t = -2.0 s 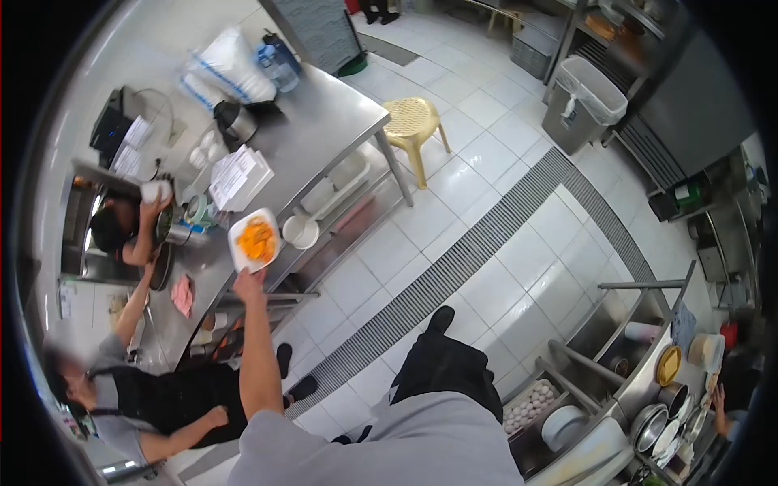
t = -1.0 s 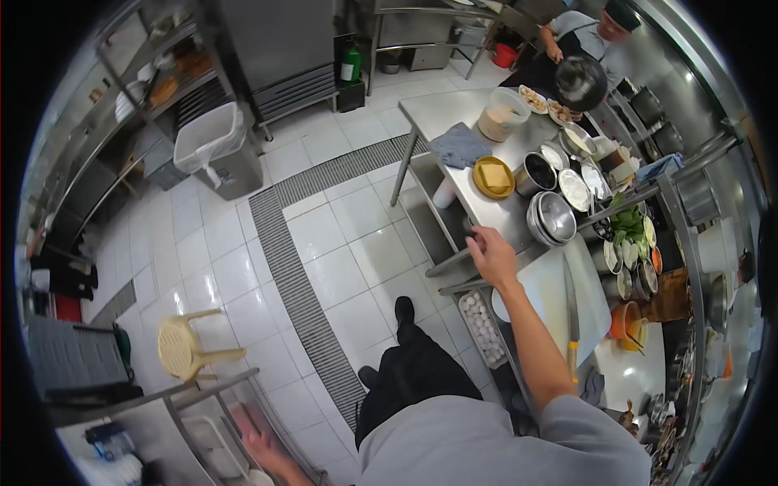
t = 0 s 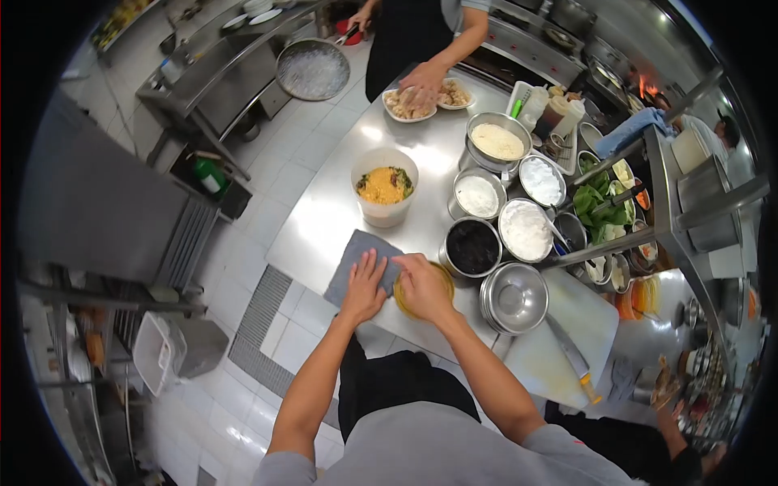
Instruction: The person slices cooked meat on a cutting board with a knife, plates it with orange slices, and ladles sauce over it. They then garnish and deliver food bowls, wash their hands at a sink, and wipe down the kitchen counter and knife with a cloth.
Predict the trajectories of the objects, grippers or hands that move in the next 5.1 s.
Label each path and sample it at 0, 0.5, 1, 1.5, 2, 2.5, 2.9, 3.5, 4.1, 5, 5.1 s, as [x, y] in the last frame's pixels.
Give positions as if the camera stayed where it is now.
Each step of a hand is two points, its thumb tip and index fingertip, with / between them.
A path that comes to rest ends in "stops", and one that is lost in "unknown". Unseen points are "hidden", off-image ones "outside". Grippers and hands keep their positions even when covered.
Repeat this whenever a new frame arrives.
white square bowl of fried pieces: [408, 104] [408, 104] [408, 104] [408, 104] [408, 104] [407, 102] [403, 109] [399, 116] [383, 130] stops
left hand: [383, 283]/[381, 255] [340, 274]/[349, 257] [316, 189]/[322, 183] [366, 110]/[369, 109] [389, 107]/[390, 111] [393, 109]/[393, 112] [389, 116]/[387, 118] [388, 128]/[381, 128] [350, 154]/[353, 153] [400, 74]/[403, 80] [423, 77]/[424, 83]
right hand: [402, 276]/[395, 260] [383, 219]/[374, 203] [376, 188]/[378, 188] [377, 187]/[378, 182] [382, 173]/[388, 164] [383, 170]/[391, 164] [385, 168]/[393, 162] [388, 167]/[397, 161] [397, 115]/[399, 114] [403, 128]/[397, 124] [405, 124]/[401, 120]

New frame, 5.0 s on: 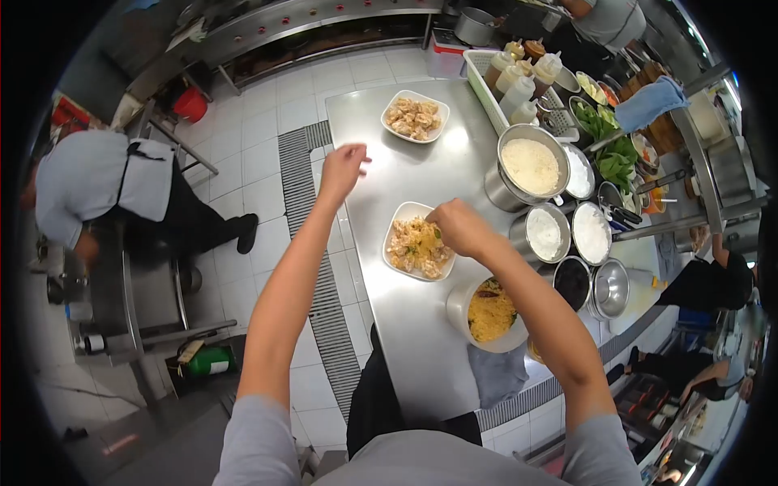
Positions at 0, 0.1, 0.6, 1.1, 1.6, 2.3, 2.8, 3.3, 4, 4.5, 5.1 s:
white square bowl of fried pieces: [415, 117] [415, 117] [412, 118] [334, 169] [385, 337] [457, 318] [470, 303] [466, 291] [473, 286] [394, 328] [410, 332]
left hand: [365, 144]/[367, 146] [381, 122]/[380, 126] [385, 121]/[390, 129] [293, 178]/[302, 189] [338, 341]/[349, 343] [407, 323]/[416, 326] [427, 305]/[429, 312] [418, 301]/[428, 305] [428, 295]/[432, 298] [348, 338]/[358, 334] [375, 339]/[381, 332]
right hand: [445, 225]/[427, 220] [443, 219]/[428, 213] [443, 253]/[427, 248] [460, 233]/[448, 222] [498, 311]/[493, 304] [485, 307]/[484, 292] [503, 336]/[491, 325] [524, 313]/[515, 300] [506, 281]/[496, 268] [494, 314]/[492, 312] [448, 261]/[443, 254]

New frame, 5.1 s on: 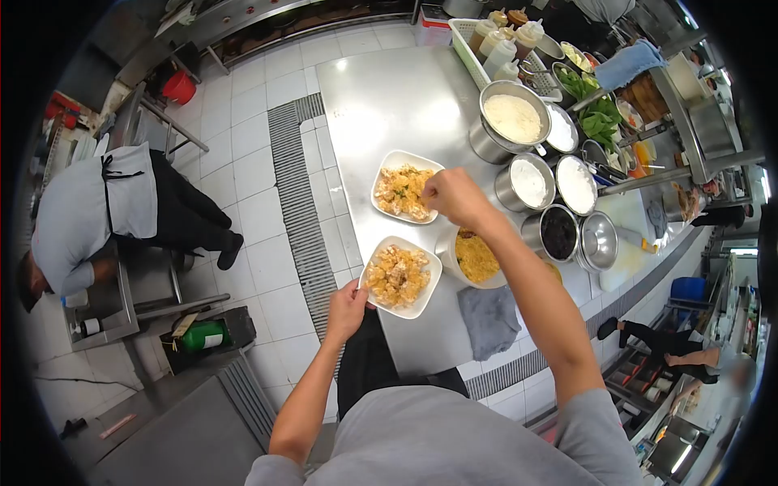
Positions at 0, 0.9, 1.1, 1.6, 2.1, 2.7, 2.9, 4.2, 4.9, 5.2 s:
white square bowl of fried pieces: [400, 277] [400, 276] [400, 276] [400, 273] [400, 268] [399, 260] stops
left hand: [365, 283]/[371, 278] [365, 285]/[371, 283] [366, 284]/[371, 281] [365, 280]/[369, 276] [365, 277]/[370, 271] [363, 270]/[371, 265] [347, 268]/[351, 259] [347, 268]/[350, 260] [339, 272]/[343, 262] [333, 272]/[336, 263]
right hand: [434, 197]/[429, 192] [420, 153]/[419, 155] [436, 172]/[437, 174] [426, 182]/[422, 183] [391, 187]/[386, 187] [450, 167]/[438, 159] [507, 229]/[499, 226] [496, 245]/[489, 234] [493, 237]/[489, 226] [501, 236]/[501, 235]

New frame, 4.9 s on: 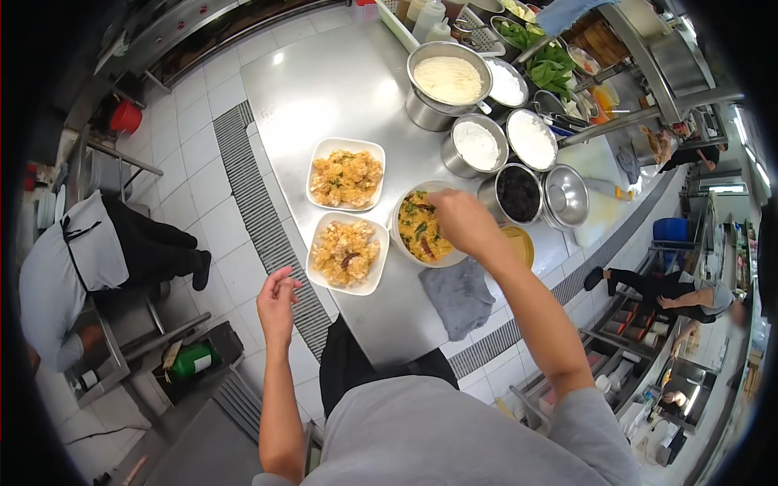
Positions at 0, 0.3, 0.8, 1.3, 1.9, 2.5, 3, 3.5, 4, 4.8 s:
left hand: [287, 278]/[290, 267] [282, 279]/[284, 268] [273, 283]/[274, 272] [294, 272]/[297, 261] [281, 283]/[284, 272] [269, 291]/[271, 280] [299, 276]/[301, 264] [307, 273]/[309, 267] [313, 271]/[311, 264] [328, 280]/[322, 277]
right hand: [440, 212]/[435, 200] [448, 209]/[448, 208] [371, 161]/[365, 158] [454, 216]/[441, 212] [441, 189]/[432, 183] [364, 157]/[356, 158] [339, 238]/[332, 239] [456, 220]/[447, 216] [423, 240]/[424, 238] [381, 269]/[380, 263]

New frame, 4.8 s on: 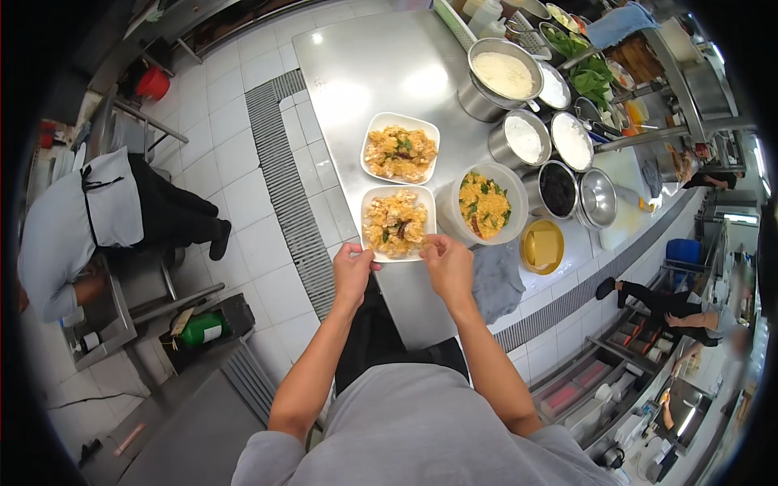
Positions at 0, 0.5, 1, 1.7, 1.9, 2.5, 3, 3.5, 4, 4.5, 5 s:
white square bowl of fried pieces: [397, 224] [400, 225] [402, 227] [401, 228] [401, 227] [439, 292] [577, 412] [616, 409] [639, 391] [667, 404] [667, 404]
left hand: [372, 250]/[366, 247] [377, 255]/[369, 251] [381, 257]/[371, 254] [381, 259]/[371, 257] [381, 260]/[372, 258] [376, 299]/[376, 290] [547, 392]/[549, 384] [618, 410]/[616, 410] [643, 396]/[641, 395] [639, 387]/[633, 387] [530, 372]/[524, 372]
right hand: [430, 243]/[429, 238] [430, 241]/[435, 231] [483, 238]/[485, 229] [441, 247]/[439, 247] [437, 246]/[435, 238] [521, 329]/[520, 320] [526, 459]/[524, 450] [499, 485]/[498, 478] [529, 461]/[523, 456] [550, 460]/[548, 454] [591, 439]/[593, 428]

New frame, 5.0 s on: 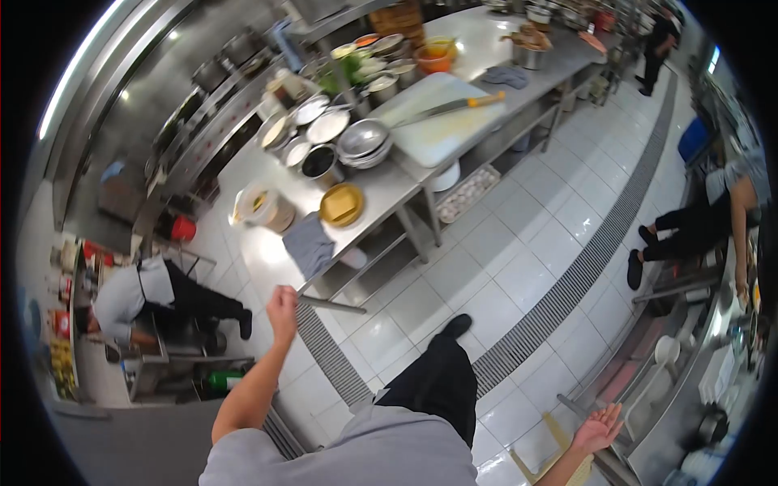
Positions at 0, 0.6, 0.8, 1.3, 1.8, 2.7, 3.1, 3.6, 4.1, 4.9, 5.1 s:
white square bowl of fried pieces: [239, 210] [239, 210] [239, 210] [215, 202] [271, 174] [724, 310] [736, 301] [750, 284] hidden hidden hidden
round yellow lid: [342, 204] [342, 204] [342, 204] [342, 204] [342, 204] [342, 204] [342, 204] [342, 204] [342, 204] [281, 194] [256, 200]
left hand: [289, 286]/[296, 292] [224, 205]/[224, 204] [238, 187]/[239, 183] [204, 203]/[206, 206] [249, 152]/[253, 157] [715, 291]/[713, 290] [728, 289]/[726, 288] [609, 295]/[609, 283] [399, 253]/[386, 238] [270, 203]/[260, 198] [232, 197]/[231, 198]
right hand: [619, 420]/[619, 402] [577, 439]/[569, 421] [559, 427]/[551, 412] [550, 378]/[543, 361] [567, 452]/[564, 436] outside/[558, 481] [577, 477]/[573, 469] [641, 426]/[638, 419] [648, 335]/[640, 323] [515, 232]/[508, 230] [463, 207]/[459, 205]

